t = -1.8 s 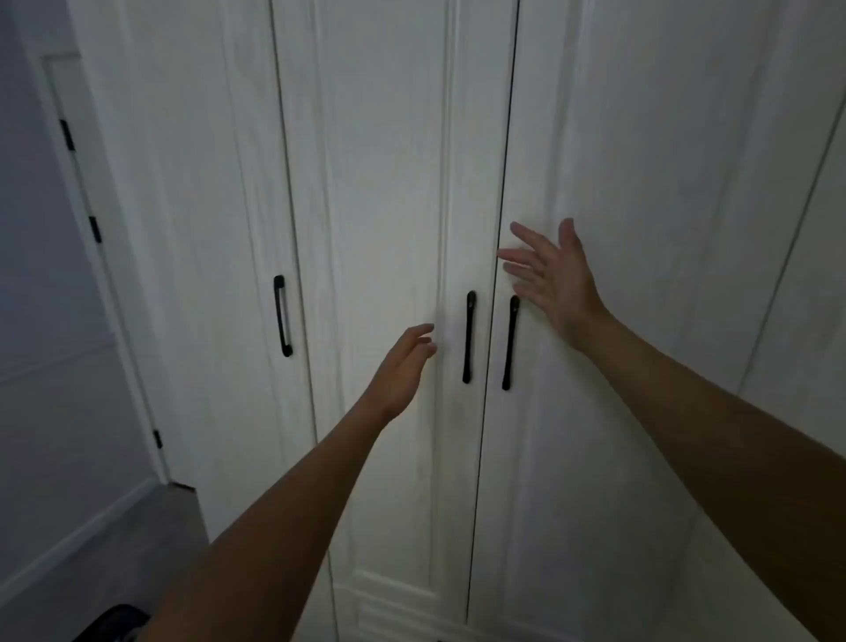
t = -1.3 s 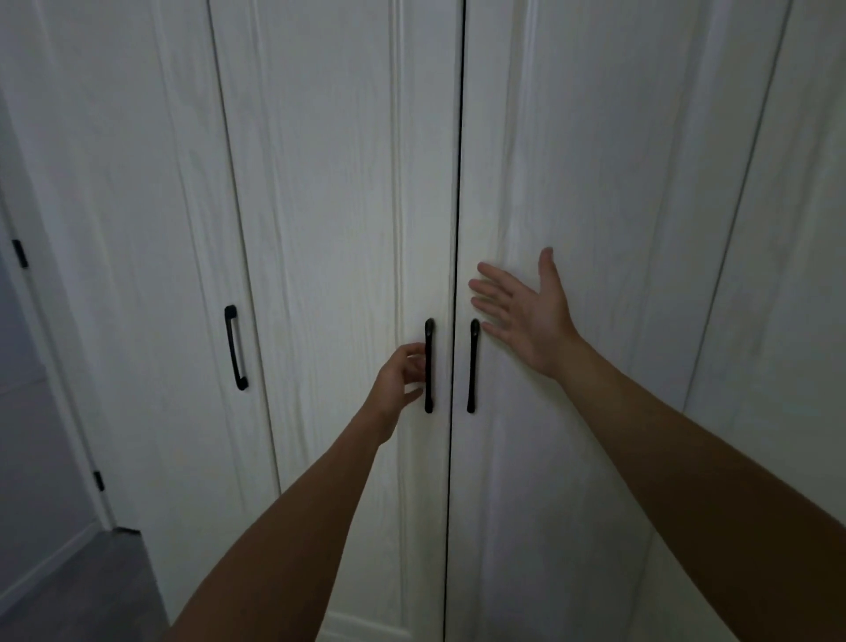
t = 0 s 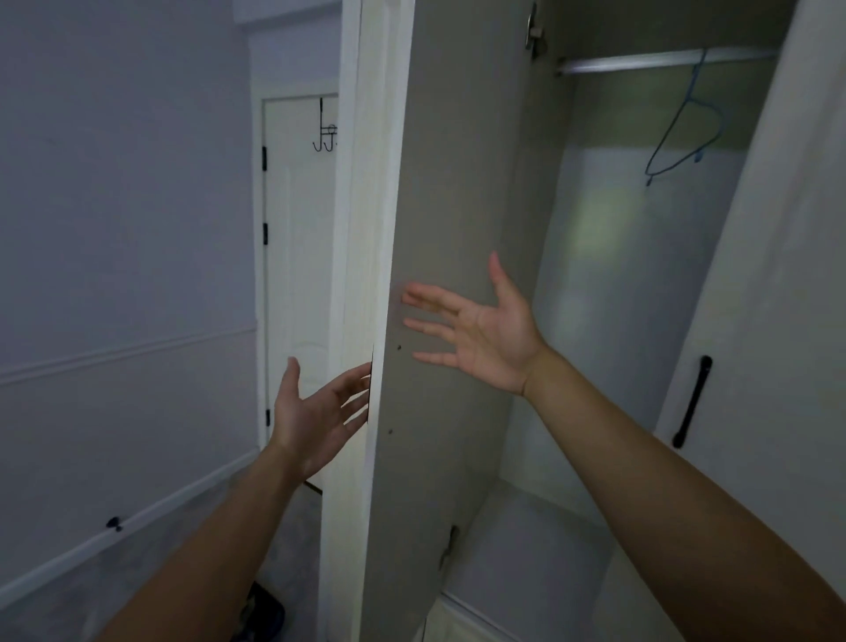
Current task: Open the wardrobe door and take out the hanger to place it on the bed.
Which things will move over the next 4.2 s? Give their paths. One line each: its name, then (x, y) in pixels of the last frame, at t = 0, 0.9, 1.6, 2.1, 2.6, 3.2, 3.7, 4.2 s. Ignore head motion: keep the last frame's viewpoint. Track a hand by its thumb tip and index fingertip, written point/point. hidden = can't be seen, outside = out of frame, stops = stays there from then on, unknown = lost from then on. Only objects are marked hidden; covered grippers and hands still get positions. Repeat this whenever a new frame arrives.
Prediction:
white wardrobe door: (443, 331) (597, 55) stops
white wardrobe door: (760, 357) (760, 357) (820, 416) outside outside outside outside outside
left hand: (300, 354)/(377, 368) (544, 362)/(588, 388) (620, 391)/(669, 421) (702, 459)/(778, 536) outside outside outside (789, 251)/(822, 269)
right hand: (483, 255)/(406, 296) (784, 349)/(721, 360) (774, 366)/(722, 363) outside outside outside unknown

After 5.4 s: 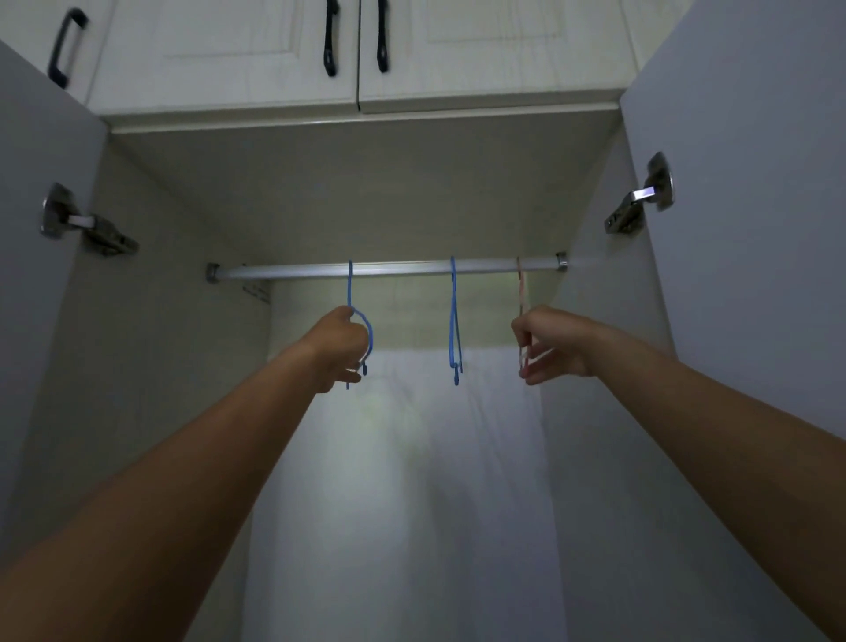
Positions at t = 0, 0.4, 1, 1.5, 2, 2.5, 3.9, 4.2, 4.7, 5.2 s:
blue plastic hanger: (357, 338) (353, 335) (356, 339) (391, 336) (390, 336) (398, 334) outside hidden hidden hidden
blue plastic hanger: (455, 338) (455, 338) (452, 333) (433, 334) (407, 336) (405, 335) outside hidden hidden hidden
pink plastic hanger: (522, 334) (478, 331) (460, 331) (436, 331) (412, 335) (415, 334) outside hidden hidden hidden
left hand: (355, 340)/(355, 313) (405, 325)/(369, 316) (428, 324)/(360, 318) (378, 328)/(374, 331) (412, 331)/(390, 333) (374, 331)/(379, 309) outside unknown
right hand: (524, 346)/(520, 343) (483, 343)/(478, 330) (458, 321)/(456, 321) (440, 316)/(433, 320) (421, 329)/(411, 339) (416, 352)/(416, 364) (134, 219)/(124, 221) unknown

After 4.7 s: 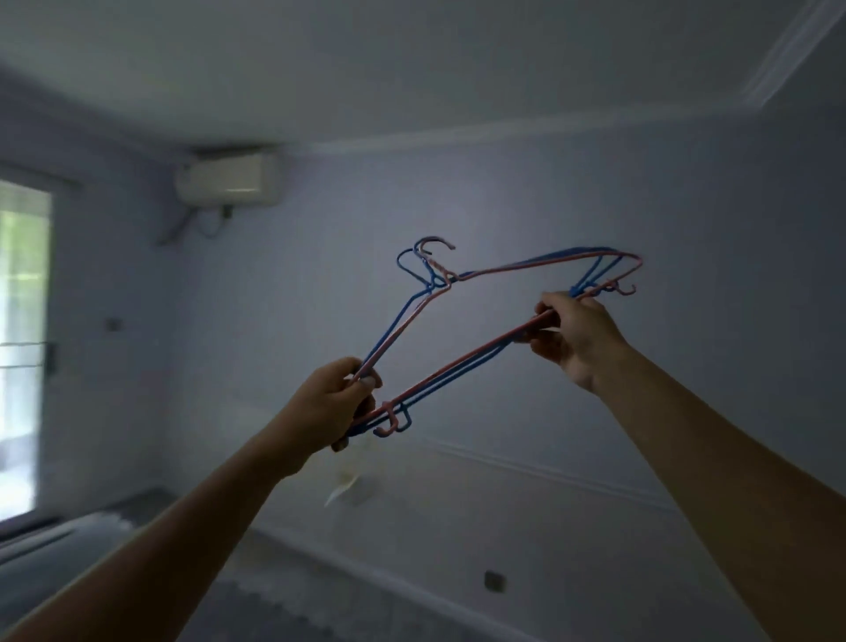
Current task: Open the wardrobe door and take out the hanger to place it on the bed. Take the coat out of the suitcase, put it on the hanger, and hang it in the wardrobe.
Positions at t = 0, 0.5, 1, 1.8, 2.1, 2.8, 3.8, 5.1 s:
blue plastic hanger: (469, 318) (284, 538) outside outside outside outside stops
blue plastic hanger: (476, 318) (307, 545) outside outside outside outside hidden hidden
pink plastic hanger: (480, 314) (299, 531) outside outside outside outside stops
left hand: (367, 380)/(378, 388) outside outside outside outside outside outside outside
right hand: (540, 304)/(537, 311) (373, 514)/(362, 536) outside outside outside outside outside outside

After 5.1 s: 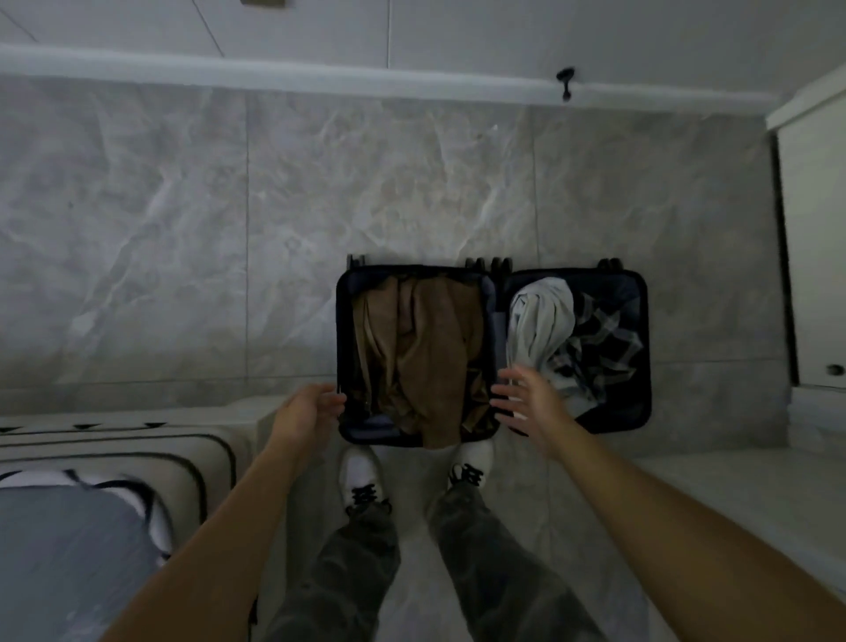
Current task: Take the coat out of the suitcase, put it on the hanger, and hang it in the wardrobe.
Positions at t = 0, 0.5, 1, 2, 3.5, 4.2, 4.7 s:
brown leather coat: (419, 357) (419, 357) (421, 350) (438, 392) hidden outside outside
left hand: (322, 391)/(337, 394) (407, 346)/(355, 329) (423, 352)/(393, 331) (440, 425)/(390, 362) unknown
right hand: (511, 367)/(496, 379) (451, 348)/(488, 335) (430, 343)/(446, 332) (446, 413)/(445, 389) unknown

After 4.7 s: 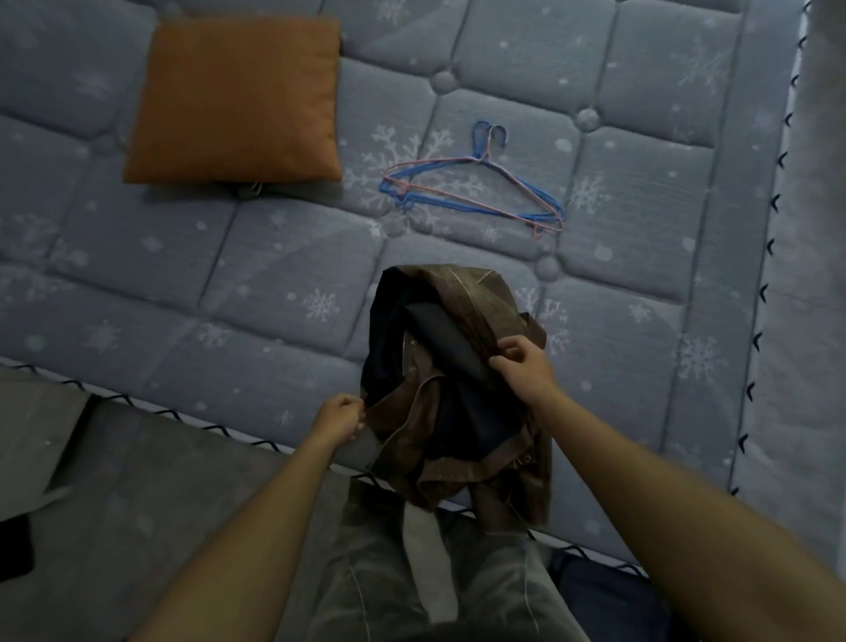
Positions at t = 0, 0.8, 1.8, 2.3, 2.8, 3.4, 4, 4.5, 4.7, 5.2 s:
brown leather coat: (456, 390) (461, 384) (504, 360) (493, 344) (493, 329) (515, 356) outside hidden hidden outside
left hand: (359, 405)/(368, 412) (382, 421)/(385, 413) (401, 388)/(409, 382) (360, 315)/(362, 316) (359, 259)/(366, 269) (409, 193)/(405, 209) unknown
right hand: (492, 360)/(497, 349) (530, 369)/(524, 370) (597, 386)/(602, 366) (517, 345)/(515, 330) (481, 313)/(477, 298) (466, 159)/(440, 135) unknown

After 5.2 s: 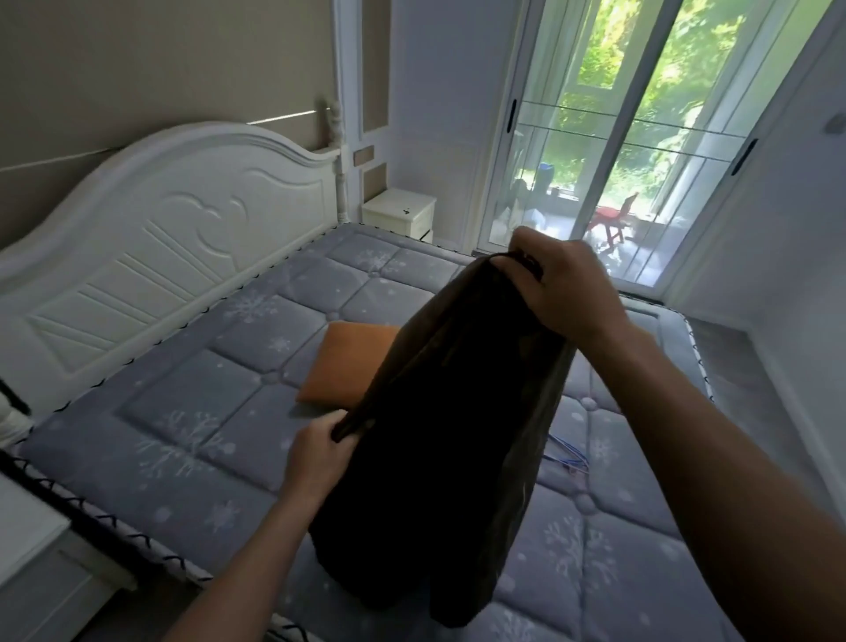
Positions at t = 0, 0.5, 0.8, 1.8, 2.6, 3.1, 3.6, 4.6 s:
pink plastic hanger: (566, 459) (566, 459) (566, 459) (566, 459) (530, 413) (532, 423) (513, 422) (480, 447)
brown leather coat: (443, 443) (391, 431) (379, 406) (415, 494) (445, 493) (445, 493) (413, 494) (418, 465)
left hand: (369, 424)/(355, 433) (332, 326)/(297, 324) (291, 297)/(302, 308) (397, 422)/(397, 419) (463, 419)/(462, 418) (482, 442)/(480, 438) (429, 427)/(427, 425) (395, 372)/(392, 370)
right hand: (500, 256)/(517, 265) (564, 301)/(571, 318) (536, 274)/(551, 291) (493, 459)/(500, 464) (530, 459)/(520, 463) (519, 421)/(527, 448) (500, 441)/(504, 431) (510, 465)/(486, 465)

